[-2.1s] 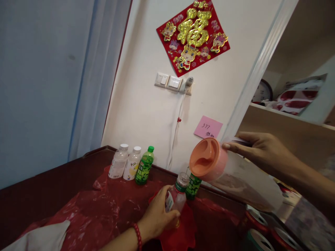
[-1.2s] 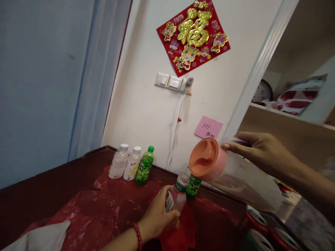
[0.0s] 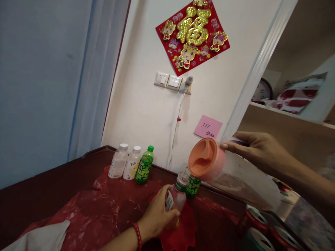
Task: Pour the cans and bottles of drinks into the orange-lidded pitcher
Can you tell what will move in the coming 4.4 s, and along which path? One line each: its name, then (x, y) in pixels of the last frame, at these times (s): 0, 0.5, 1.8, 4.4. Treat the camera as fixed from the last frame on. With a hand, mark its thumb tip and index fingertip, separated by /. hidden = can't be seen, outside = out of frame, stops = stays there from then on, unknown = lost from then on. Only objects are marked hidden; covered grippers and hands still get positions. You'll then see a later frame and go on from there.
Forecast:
orange-lidded pitcher: (231, 174) (230, 174) (229, 177) (232, 210)
right hand: (221, 143)/(232, 152) (219, 143)/(231, 152) (217, 147)/(230, 156) (184, 250)/(176, 235)

